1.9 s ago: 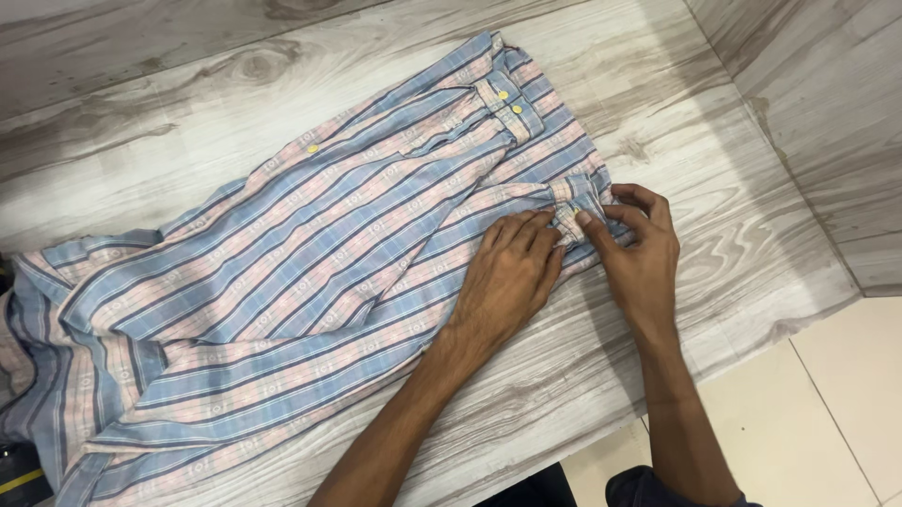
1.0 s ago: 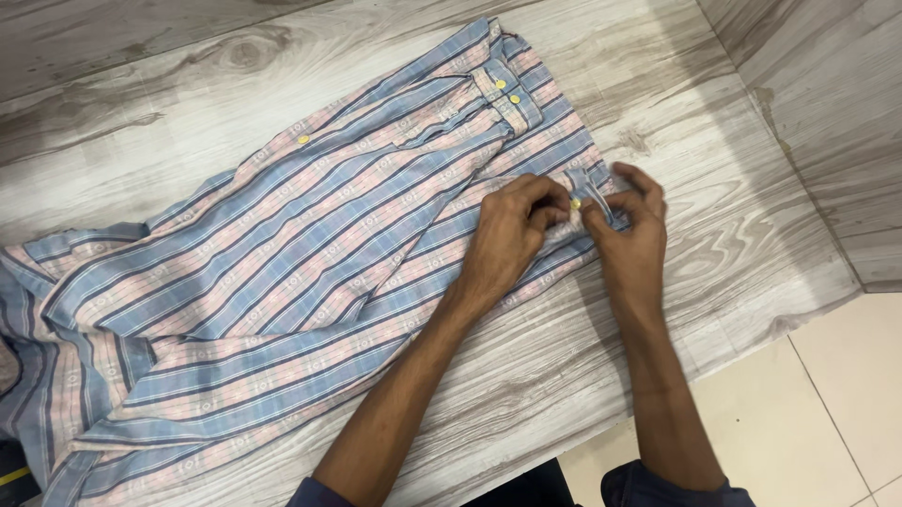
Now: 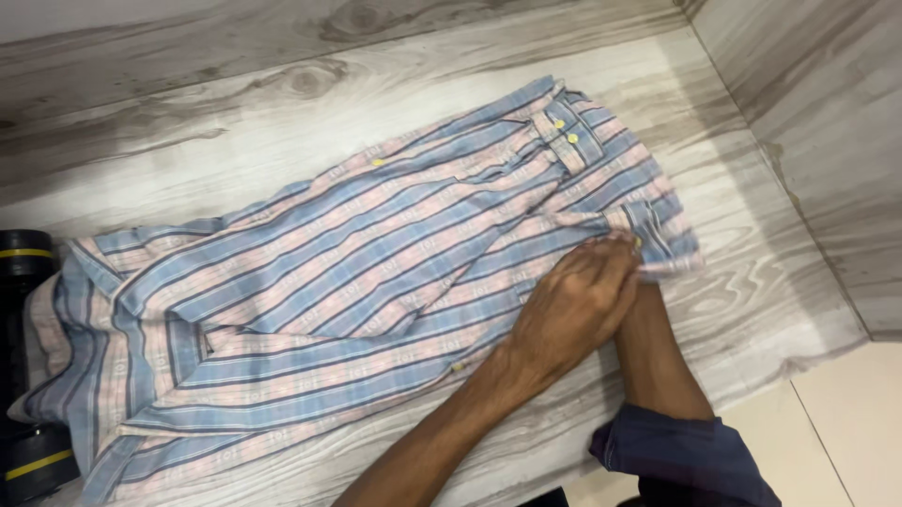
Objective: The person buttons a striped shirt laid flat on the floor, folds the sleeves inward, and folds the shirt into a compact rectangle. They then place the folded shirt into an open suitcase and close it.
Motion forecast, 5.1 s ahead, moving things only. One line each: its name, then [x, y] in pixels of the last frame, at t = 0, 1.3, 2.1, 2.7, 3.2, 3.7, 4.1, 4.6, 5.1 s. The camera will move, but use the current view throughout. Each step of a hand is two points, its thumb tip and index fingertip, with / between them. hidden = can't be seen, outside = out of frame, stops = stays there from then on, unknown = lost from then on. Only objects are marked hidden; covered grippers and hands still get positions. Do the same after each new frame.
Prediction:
blue and pink striped shirt: [352, 275] [282, 327] [277, 339] [311, 307] [434, 272] [332, 283] [342, 274] stops
left hand: [636, 268]/[630, 238] [213, 287]/[290, 246] [256, 298]/[225, 257] [292, 367]/[289, 321] [483, 435]/[450, 321] [391, 386]/[386, 350] [406, 396]/[415, 385] [418, 388]/[422, 378] [416, 378]/[420, 370]
right hand: [622, 194]/[597, 177] [250, 273]/[246, 207] [407, 266]/[447, 216] [448, 237]/[470, 204] [495, 196]/[523, 146] [369, 290]/[379, 237] [431, 294]/[468, 248] [442, 375]/[435, 342] [454, 371]/[441, 356]

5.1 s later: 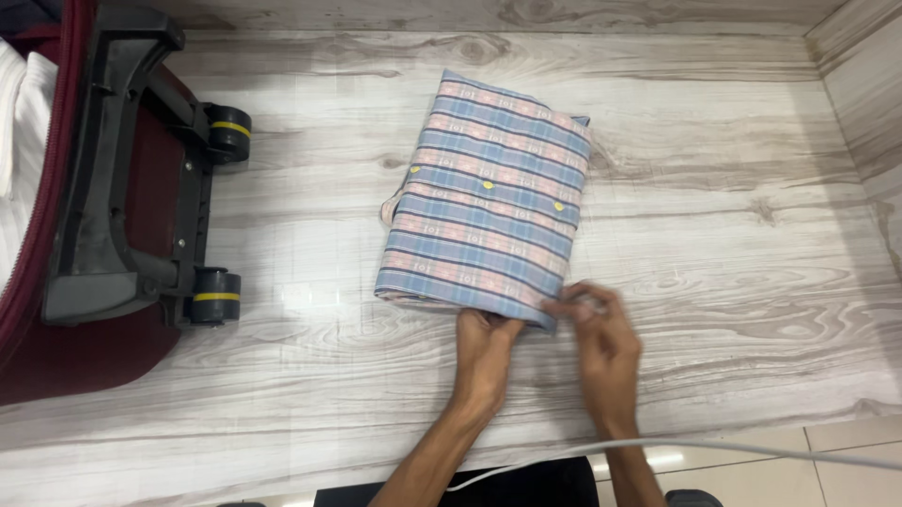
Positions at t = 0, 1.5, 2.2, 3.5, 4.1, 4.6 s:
blue and pink striped shirt: [486, 201] [480, 222] [483, 222] [521, 201] [514, 195] [526, 208]
left hand: [526, 309]/[528, 305] [360, 271]/[367, 254] [395, 276]/[402, 260] [395, 189]/[384, 163] [421, 211]/[424, 205] [447, 162]/[407, 141]
right hand: [570, 306]/[554, 295] [521, 310]/[489, 257] [423, 254]/[420, 244] [611, 172]/[627, 147] [427, 201]/[433, 196] [599, 154]/[621, 123]

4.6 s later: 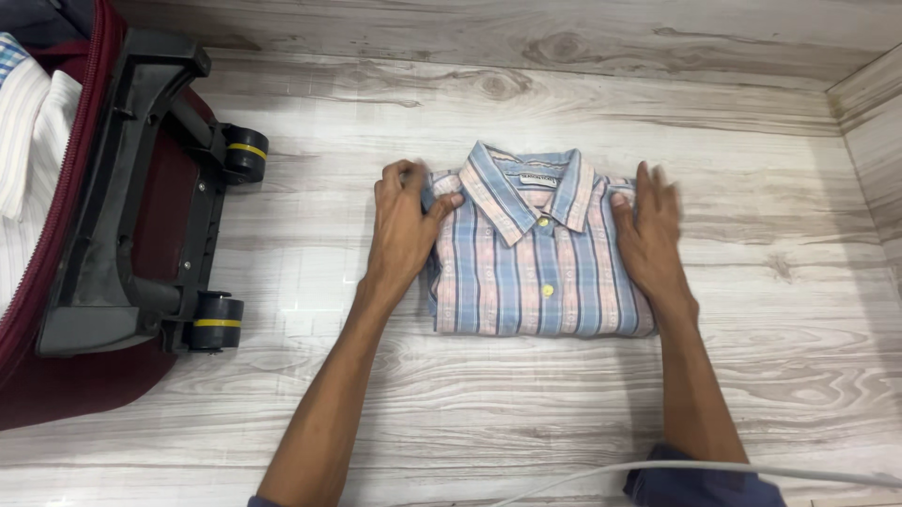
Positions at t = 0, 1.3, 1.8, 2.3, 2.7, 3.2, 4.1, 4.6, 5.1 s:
blue and pink striped shirt: [541, 249] outside outside outside outside outside [358, 90] [360, 119] [502, 103]
maroon wheeled suitcase: [77, 211] [77, 211] [77, 211] outside outside [191, 201] [89, 167] stops
right hand: [615, 193]/[638, 162] outside [89, 49]/outside [80, 87]/[131, 5] [132, 103]/[144, 29] [482, 69]/outside [390, 46]/[412, 26] [412, 206]/[419, 97] [473, 128]/[472, 36]

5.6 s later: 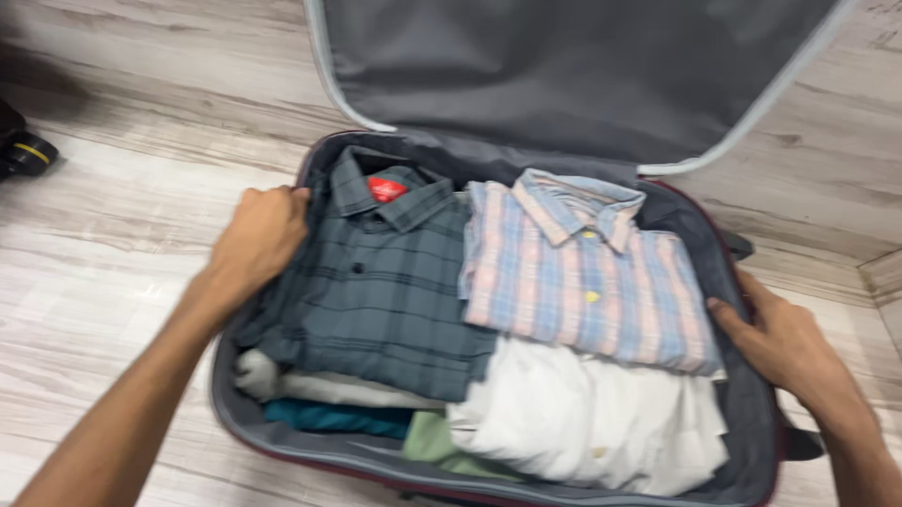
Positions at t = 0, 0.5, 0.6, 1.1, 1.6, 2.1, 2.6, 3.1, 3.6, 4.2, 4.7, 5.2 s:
maroon wheeled suitcase: [500, 310] [541, 291] [548, 284] [570, 276] [636, 293] [695, 267] [671, 260] [673, 268] [698, 348] [707, 361] [774, 390] [744, 370]
left hand: [308, 190]/[292, 219] [377, 95]/[367, 89] [398, 99]/[394, 102] [405, 111]/[418, 118] [436, 128]/[457, 120] [501, 123]/[530, 103] [504, 121]/[512, 125] [390, 189]/[405, 187] [391, 438]/[397, 435] [388, 461]/[402, 447] [568, 506]/[570, 493] outside/[605, 499]
right hand: [716, 306]/[740, 268] [793, 164]/[832, 138] [788, 144]/[814, 123] [796, 141]/[796, 131] [879, 212]/[844, 200] [664, 155]/[649, 125] [635, 170]/[628, 131] [626, 174]/[605, 144] [585, 319]/[571, 268] [615, 435]/[584, 380] [628, 465]/[608, 414] [584, 489]/[572, 497]

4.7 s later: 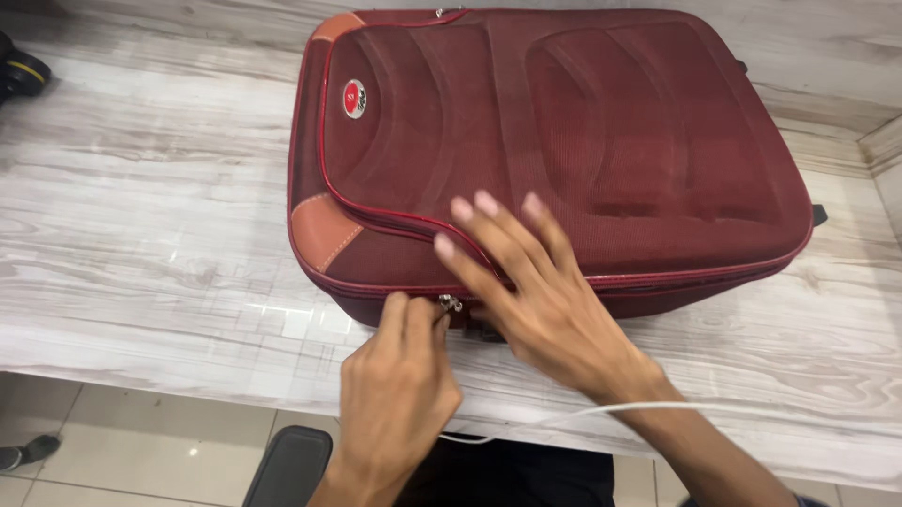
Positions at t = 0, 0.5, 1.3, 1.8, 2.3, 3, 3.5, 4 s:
maroon wheeled suitcase: [543, 162] [557, 173] [553, 173] [557, 182] [527, 175] [515, 176] [509, 181] [502, 176]
left hand: [433, 339]/[430, 325] [434, 357]/[448, 321] [409, 285]/[457, 267] [465, 304]/[495, 269] [721, 278]/[775, 225] [733, 297]/[741, 268] [703, 324]/[703, 304] [650, 314]/[672, 259]
right hand: [488, 298]/[454, 244] [455, 327]/[450, 338] [844, 299]/[828, 309] [848, 219]/[834, 202] [847, 152]/[839, 164] [802, 28]/[778, 44] outside [758, 68]/[751, 43]

